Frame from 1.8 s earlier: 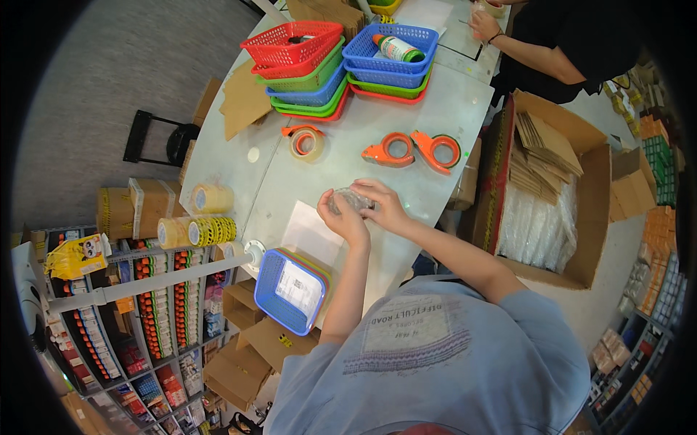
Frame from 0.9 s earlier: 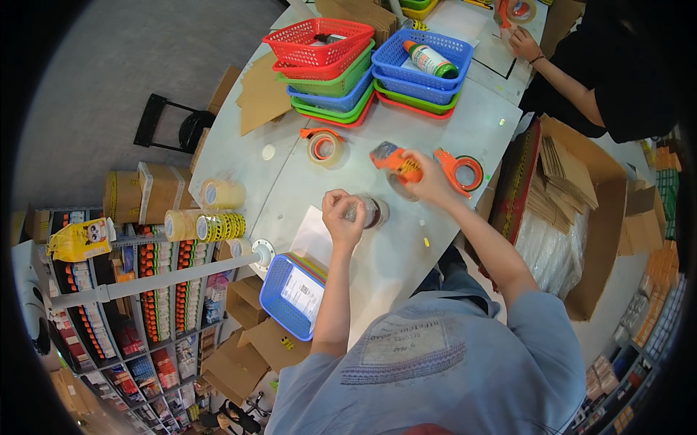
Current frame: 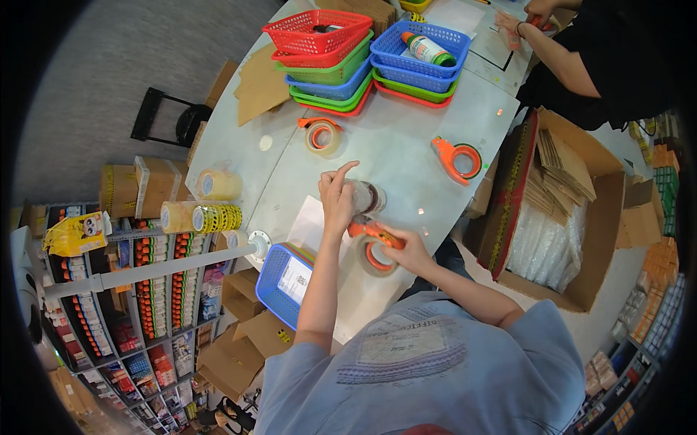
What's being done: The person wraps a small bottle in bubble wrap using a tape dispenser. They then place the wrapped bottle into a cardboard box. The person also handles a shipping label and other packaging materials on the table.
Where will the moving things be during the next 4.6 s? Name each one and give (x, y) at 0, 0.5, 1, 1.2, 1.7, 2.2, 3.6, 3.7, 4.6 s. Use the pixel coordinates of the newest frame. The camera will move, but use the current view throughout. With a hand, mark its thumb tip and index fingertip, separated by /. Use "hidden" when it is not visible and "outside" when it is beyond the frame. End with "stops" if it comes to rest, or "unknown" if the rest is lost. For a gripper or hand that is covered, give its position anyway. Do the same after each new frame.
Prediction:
orange tape dispenser: (377, 246) (423, 236) (402, 163) stops
clear bubble wrap sheet: hidden hidden hidden hidden (561, 244) (519, 274) (357, 137) (324, 182) (288, 271)
clear bubble wrap sheet: hidden hidden hidden hidden hidden hidden (260, 162) (255, 175) (255, 175)
clear bubble wrap sheet: hidden hidden hidden hidden hidden hidden (260, 165) (255, 178) (255, 178)
left hand: (350, 186)/(355, 167) (358, 187)/(350, 171) (349, 207)/(348, 180) (359, 221)/(356, 207) (460, 248)/(463, 242) (512, 282)/(508, 265) (239, 154)/(206, 162) (245, 197)/(265, 148) (271, 266)/(270, 267)
right hand: (383, 249)/(379, 226) (420, 250)/(414, 235) (462, 186)/(461, 182) (516, 237)/(518, 241) (564, 243)/(562, 253) (494, 302)/(497, 287) (421, 128)/(397, 88) (359, 185)/(348, 179) (365, 253)/(361, 235)

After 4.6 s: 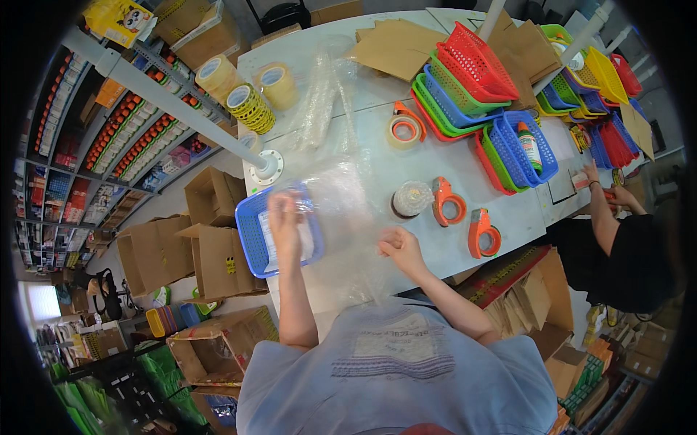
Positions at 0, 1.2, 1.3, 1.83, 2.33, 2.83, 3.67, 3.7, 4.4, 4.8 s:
small bottle of dark red liquid: (411, 200) (413, 197) (424, 199) (384, 241) (382, 244) (383, 243) (384, 228) (383, 230) (387, 257) (380, 203)
clear bubble wrap sheet: (340, 223) (353, 215) (360, 215) (360, 215) (360, 215) (366, 213) (367, 193) (366, 196) (367, 215) (361, 177)
left hand: (296, 199)/(293, 198) (389, 274)/(381, 246) (397, 281)/(389, 250) (388, 294)/(395, 276) (383, 287)/(394, 275) (383, 289)/(395, 275) (370, 240)/(375, 205) (370, 250)/(376, 213) (365, 267)/(355, 235) (374, 228)/(362, 179)
right hand: (377, 250)/(379, 232) (400, 203)/(421, 180) (416, 200)/(436, 180) (399, 222)/(386, 225) (379, 256)/(367, 228) (381, 259)/(364, 231) (386, 249)/(378, 222) (387, 250)/(377, 222) (388, 261)/(389, 234) (374, 191)/(374, 189)

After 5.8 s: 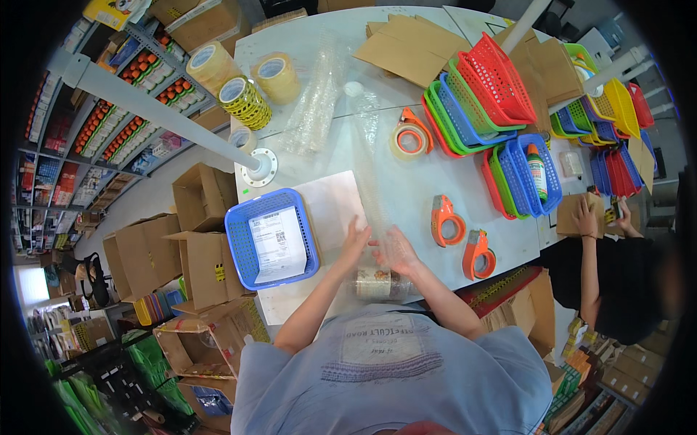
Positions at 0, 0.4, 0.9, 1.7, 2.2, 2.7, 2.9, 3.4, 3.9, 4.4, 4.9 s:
small bottle of dark red liquid: (386, 284) (386, 284) (386, 284) (378, 282) (377, 260) (378, 255) (385, 250) (382, 221) (387, 276) (387, 240) (383, 257)
clear bubble wrap sheet: (372, 212) (367, 213) (374, 212) (364, 213) (368, 212) (368, 210) (369, 204) (372, 185) (381, 249) (387, 237) (385, 256)
left hand: (373, 235)/(364, 227) (371, 226)/(351, 210) (350, 215)/(337, 187) (377, 305)/(381, 282) (368, 296)/(380, 282) (372, 288)/(371, 280) (372, 259)/(371, 243) (368, 229)/(374, 207) (371, 279)/(372, 252) (375, 250)/(372, 202) (375, 273)/(379, 238)
right hand: (392, 227)/(372, 237) (381, 230)/(378, 227) (382, 268)/(379, 250) (390, 302)/(382, 260) (377, 276)/(365, 243) (378, 266)/(371, 240) (393, 269)/(397, 244) (381, 242)/(382, 205) (379, 252)/(385, 234) (381, 237)/(375, 221) (356, 185)/(362, 189)

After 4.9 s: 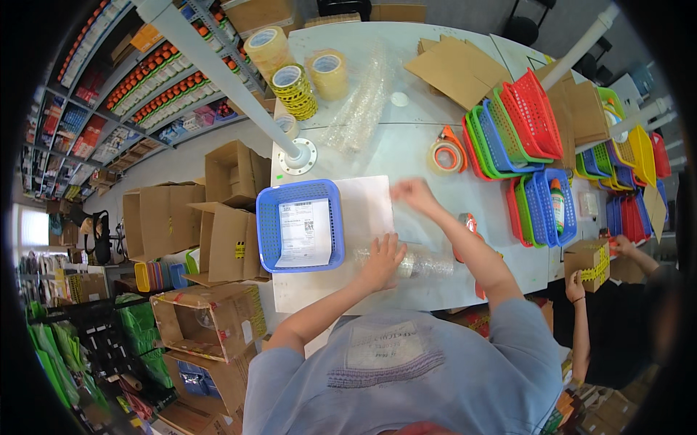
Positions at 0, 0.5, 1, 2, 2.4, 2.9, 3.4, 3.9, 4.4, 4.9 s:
small bottle of dark red liquid: (405, 262) (403, 298) (398, 298) (394, 298) (394, 303) (399, 267) (400, 262) (407, 243) (403, 229) (409, 253)
clear bubble wrap sheet: (407, 262) (406, 298) (400, 298) (394, 298) (394, 303) (399, 267) (400, 262) hidden hidden hidden
clear bubble wrap sheet: (362, 107) (374, 117) (425, 182) (397, 204) (394, 204) (392, 214) (393, 210) (405, 195) (401, 192) (408, 233)
left hand: (393, 277)/(404, 243) (389, 316)/(399, 281) (402, 189)/(408, 162) (405, 236)/(413, 216) (380, 263)/(393, 246) (383, 300)/(399, 286) (390, 299)/(392, 292) (397, 235)/(396, 211) (390, 243)/(400, 209) (393, 253)/(403, 209)
right hand: (391, 189)/(395, 195) (413, 112)/(415, 112) (462, 164)/(463, 166) (396, 313)/(393, 273) (401, 318)/(389, 282) (400, 277)/(384, 242) (396, 270)/(383, 237) (397, 270)/(403, 239) (402, 248)/(402, 214) (401, 218)/(406, 203)

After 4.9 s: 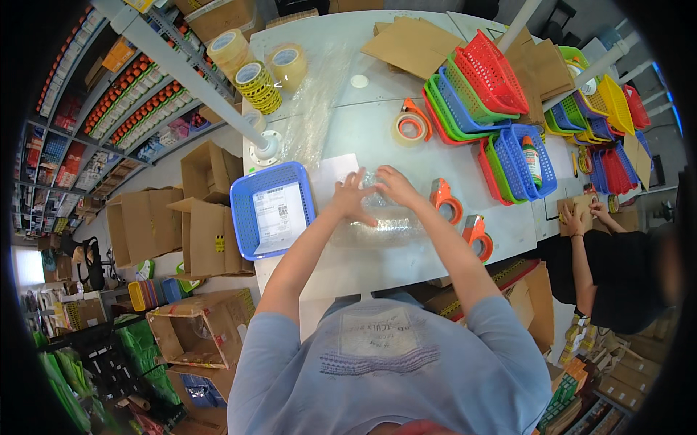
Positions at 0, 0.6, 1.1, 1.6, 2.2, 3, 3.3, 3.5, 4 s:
small bottle of dark red liquid: (386, 226) (385, 233) (383, 224) (378, 237) (375, 214) (354, 233) (377, 224) (381, 233) (374, 250)
orange tape dispenser: (445, 203) (445, 203) (446, 205) (389, 230) (397, 266) (442, 232) stops
clear bubble wrap sheet: (382, 207) (385, 233) (384, 222) (379, 235) (377, 212) (356, 231) (379, 225) (381, 232) (376, 248)
left hand: (370, 229)/(374, 185) (373, 252)/(377, 212) (379, 248)/(369, 214) (382, 252)/(363, 217) (374, 235)/(365, 196) (370, 286)/(347, 262) (401, 258)/(346, 210) (405, 262)/(352, 217) (383, 261)/(363, 242)
right hand: (374, 194)/(377, 179) (390, 248)/(388, 228) (428, 226)/(431, 218) (388, 227)/(392, 210) (396, 262)/(399, 253) (372, 247)/(366, 206) (368, 247)/(410, 224) (372, 262)/(400, 237) (419, 244)/(429, 239)

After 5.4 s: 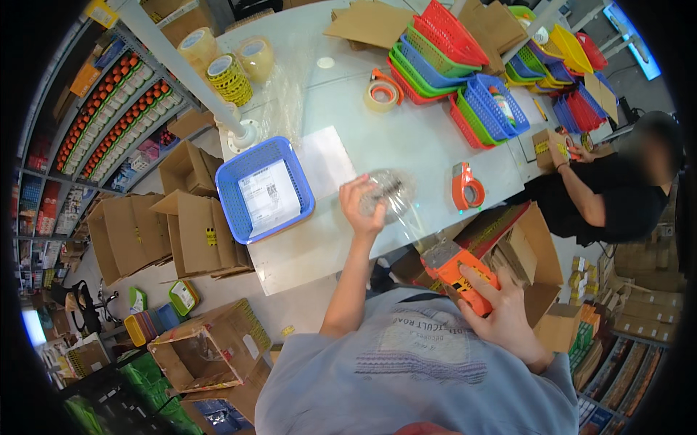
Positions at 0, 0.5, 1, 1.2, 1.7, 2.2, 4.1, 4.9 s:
small bottle of dark red liquid: (386, 197) (378, 190) (381, 195) (385, 196) (395, 198) (393, 170) (345, 111) (387, 172)
orange tape dispenser: (462, 277) (440, 206) (381, 151) (380, 151) (407, 168) (435, 134) (429, 163) (425, 168)
clear bubble wrap sheet: (386, 197) (378, 190) (381, 195) (385, 196) (395, 198) (393, 170) (346, 109) (389, 170)
left hand: (383, 200)/(374, 186) (382, 200)/(361, 193) (397, 224)/(355, 174) (408, 221)/(369, 173) (418, 205)/(372, 177) (398, 173)/(372, 143) (358, 114)/(327, 98) (355, 173)/(366, 208)
right hand: (462, 302)/(464, 266) (430, 205)/(434, 185) (388, 162)/(381, 141) (384, 159)/(373, 142) (385, 166)/(392, 158) (422, 120)/(420, 115) (425, 176)/(427, 159) (395, 164)/(396, 156)

